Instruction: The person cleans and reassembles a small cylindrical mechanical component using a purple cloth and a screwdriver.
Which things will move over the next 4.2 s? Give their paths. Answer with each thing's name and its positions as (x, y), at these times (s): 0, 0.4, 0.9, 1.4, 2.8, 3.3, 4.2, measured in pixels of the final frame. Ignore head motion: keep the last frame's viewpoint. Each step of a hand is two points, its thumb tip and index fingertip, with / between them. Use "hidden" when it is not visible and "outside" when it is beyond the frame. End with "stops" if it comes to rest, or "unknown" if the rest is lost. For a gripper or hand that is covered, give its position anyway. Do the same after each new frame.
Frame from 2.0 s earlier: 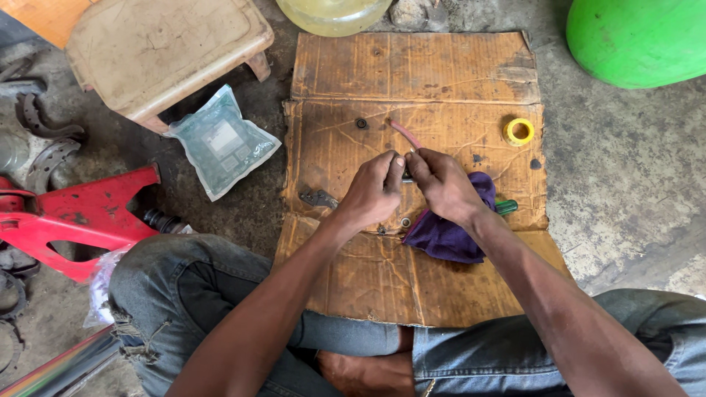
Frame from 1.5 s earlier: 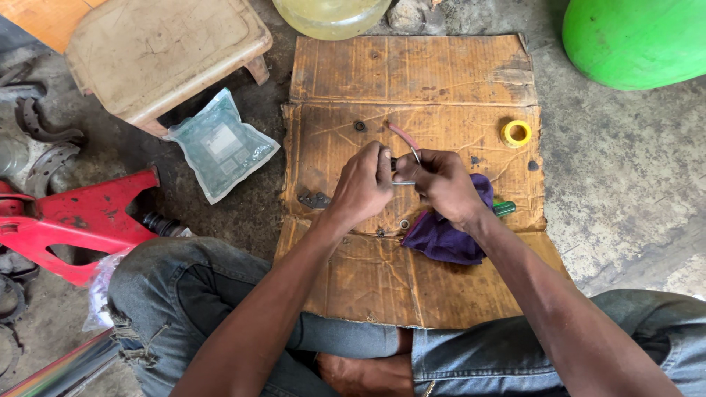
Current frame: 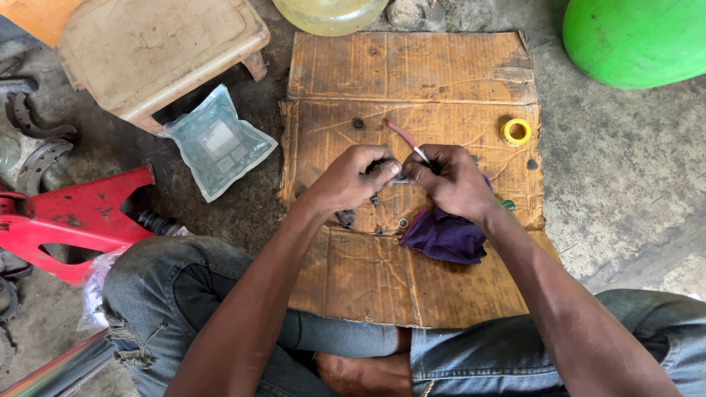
small cylindrical metal piston: (386, 169) (389, 166) (379, 166) (387, 162) (370, 170) (383, 179) (382, 178)
small green screwdriver: (427, 161) (426, 158) (425, 160) (426, 162) (426, 168) (421, 172) (408, 182)
left hand: (397, 172)/(394, 180) (401, 175)/(399, 175) (397, 172)/(397, 167) (397, 155)/(399, 155) (361, 144)/(376, 152) (384, 165)/(387, 166) (377, 163)/(382, 162)
right hand: (408, 171)/(408, 174) (407, 162)/(407, 165) (404, 170)/(401, 162) (404, 167)/(401, 155) (399, 175)/(397, 174) (396, 183)/(392, 172) (399, 181)/(390, 167)

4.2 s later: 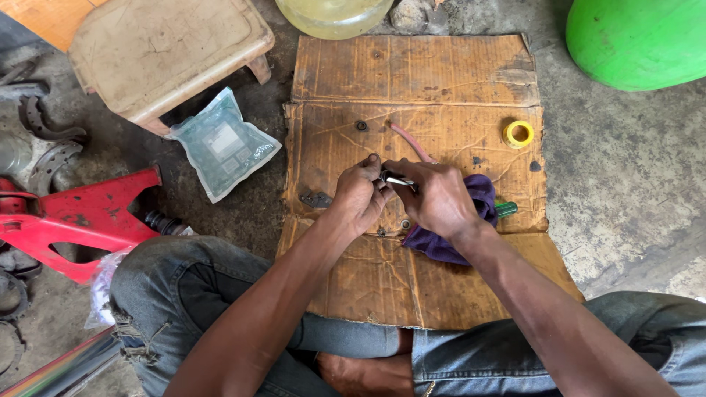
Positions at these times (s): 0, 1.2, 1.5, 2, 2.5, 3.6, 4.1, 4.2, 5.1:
small cylindrical metal piston: (381, 179) (346, 144) (345, 141) (356, 158) (356, 164) (368, 176) (374, 182) (376, 184) (391, 196)
coil spring with metal retainer: hidden hidden (452, 180) (452, 180) (452, 180) (452, 180) (446, 180) (445, 180) (433, 180)
small green screwdriver: (406, 183) (452, 190) (466, 195) hidden hidden hidden hidden hidden (465, 181)
purple cloth: (446, 239) (452, 239) (463, 240) stops
left hand: (376, 164)/(381, 163) (363, 150)/(360, 133) (358, 144)/(358, 136) (354, 137)/(360, 144) (356, 140)/(361, 147) (376, 150)/(378, 157) (385, 157)/(387, 166) (387, 158)/(389, 166) (406, 163)/(420, 175)
right hand: (398, 181)/(389, 168) (459, 216)/(452, 200) (490, 223)/(490, 209) (435, 202)/(433, 169) (443, 201)/(449, 197) (457, 181)/(464, 158) (452, 188)/(460, 174) (454, 195)/(456, 174) (445, 179)/(433, 176)

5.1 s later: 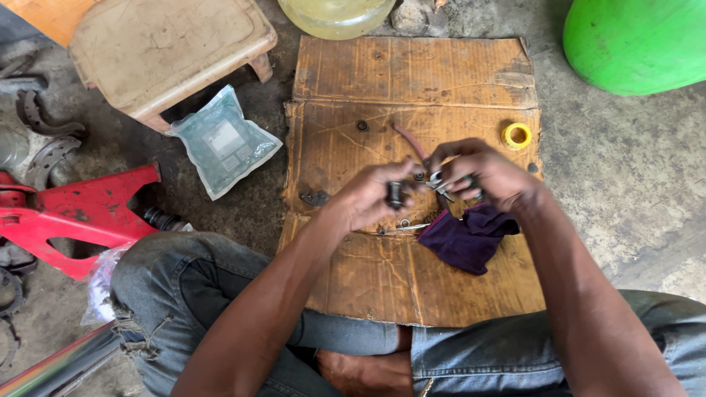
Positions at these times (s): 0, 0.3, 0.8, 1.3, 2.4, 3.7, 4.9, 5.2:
small cylindrical metal piston: (394, 194) (385, 192) (381, 188) (383, 191) (365, 177) (369, 176) (367, 167) (366, 168)
coil spring with metal retainer: (436, 179) (404, 174) (396, 168) (398, 169) (376, 180) stops
small green screwdriver: (469, 180) (437, 159) (441, 156) (438, 157) (420, 175) (415, 177) (414, 178) (399, 184)
left hand: (409, 162)/(423, 174) (396, 165)/(405, 170) (387, 163)/(393, 166) (389, 164)/(397, 167) (360, 163)/(376, 160) (365, 160)/(374, 158) (370, 154)/(374, 153) (365, 154)/(372, 148)
right hand: (448, 178)/(436, 175) (418, 181)/(411, 173) (412, 170)/(411, 162) (410, 169)/(409, 161) (398, 193)/(392, 183) (397, 194)/(386, 182) (405, 192)/(389, 181) (394, 191)/(387, 174)

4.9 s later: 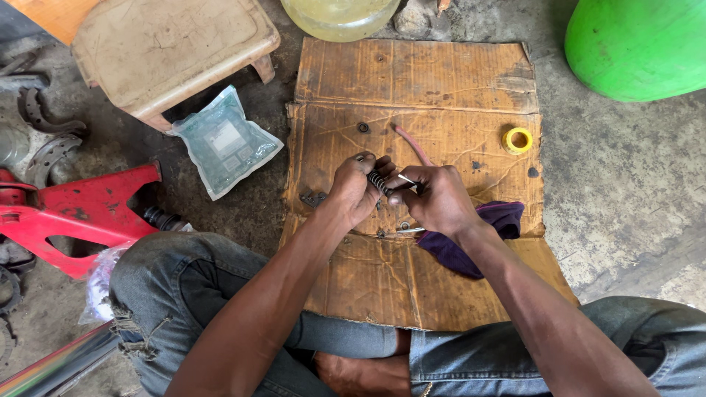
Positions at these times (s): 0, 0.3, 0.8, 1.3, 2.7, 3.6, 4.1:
small cylindrical metal piston: (367, 171) (366, 172) (342, 162) (334, 162) (312, 156) (302, 138) (304, 135)
coil spring with metal retainer: (377, 182) (375, 185) (353, 175) (346, 174) (328, 163) (325, 154) (328, 150)
small green screwdriver: (414, 183) (399, 188) (384, 228) stops
long green-handled screwdriver: (414, 229) (414, 229) (414, 229) (414, 229) (403, 196) (399, 207) (403, 205)
purple cloth: (466, 243) (466, 243) (466, 243) (476, 261) (497, 190) stops
left hand: (370, 158)/(374, 157) (365, 159)/(372, 153) (342, 151)/(340, 143) (332, 148)/(331, 144) (308, 141)/(303, 142) (310, 130)/(304, 128) (317, 130)/(310, 129)
right hand: (405, 196)/(389, 185) (394, 195)/(387, 178) (441, 185)/(437, 175) (473, 240)/(467, 220) (419, 202)/(421, 182) (399, 210)/(399, 190) (404, 207)/(404, 187)

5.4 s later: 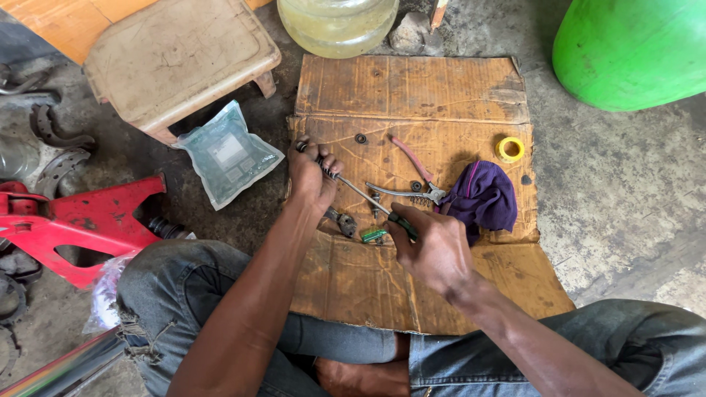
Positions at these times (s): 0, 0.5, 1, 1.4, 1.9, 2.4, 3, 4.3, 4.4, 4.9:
small cylindrical metal piston: (304, 148) (315, 168) (318, 169) (318, 169) (305, 153) (307, 145) (307, 141) stops
coil spring with metal retainer: (327, 169) (323, 172) (325, 172) (325, 173) (325, 170) (324, 162) (326, 162) (321, 160) stops
long green-handled screwdriver: (386, 213) (382, 199) (384, 200) (382, 199) (381, 215) (386, 215) (389, 210) (379, 222) stops
left hand: (314, 143)/(310, 136) (310, 156)/(313, 151) (314, 157)/(316, 150) (313, 157)/(312, 154) (313, 144)/(310, 141) (319, 140)/(312, 132) (320, 140)/(314, 130) (313, 140)/(307, 130) (316, 143)/(308, 132) (320, 142)/(308, 126)
right hand: (392, 223)/(394, 203) (399, 213)/(398, 193) (391, 211)/(392, 197) (390, 206)/(393, 199) (394, 226)/(385, 207) (402, 228)/(392, 207) (402, 226)/(395, 206) (390, 227)/(379, 227) (391, 229)/(382, 229) (389, 229)/(383, 220)

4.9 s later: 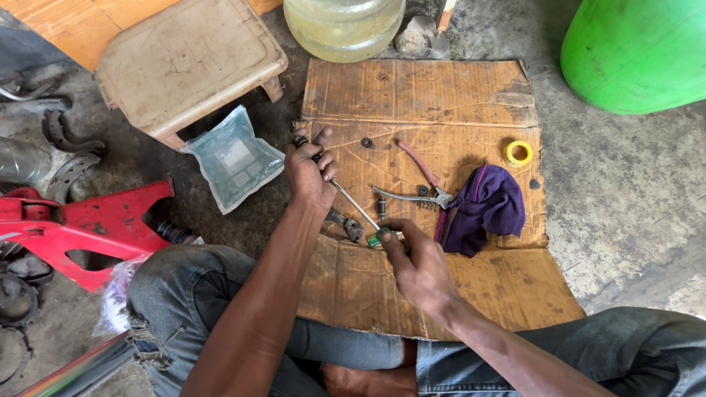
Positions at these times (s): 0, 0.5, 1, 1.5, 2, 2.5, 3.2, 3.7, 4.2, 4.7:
small cylindrical metal piston: (302, 143) (302, 142) (303, 142) (301, 144) (302, 148) (301, 149) (299, 150) (301, 151) (274, 151) (276, 147)
long green-handled screwdriver: (377, 228) (381, 226) (379, 228) (382, 220) (378, 232) (379, 236) (382, 238) (388, 238) (374, 205) (372, 210)
left hand: (318, 148)/(307, 131) (314, 142)/(303, 132) (318, 146)/(305, 128) (317, 146)/(303, 129) (319, 151)/(303, 136) (319, 154)/(304, 136) (320, 156)/(303, 136) (322, 157)/(305, 139) (295, 148)/(283, 145) (297, 148)/(280, 136)
right hand: (386, 235)/(381, 226) (389, 237)/(387, 224) (386, 239)/(385, 224) (399, 237)/(390, 211) (387, 237)/(378, 234) (380, 238)/(378, 249) (386, 233)/(383, 249) (390, 236)/(388, 243) (380, 219)/(379, 190) (379, 218)/(374, 198)

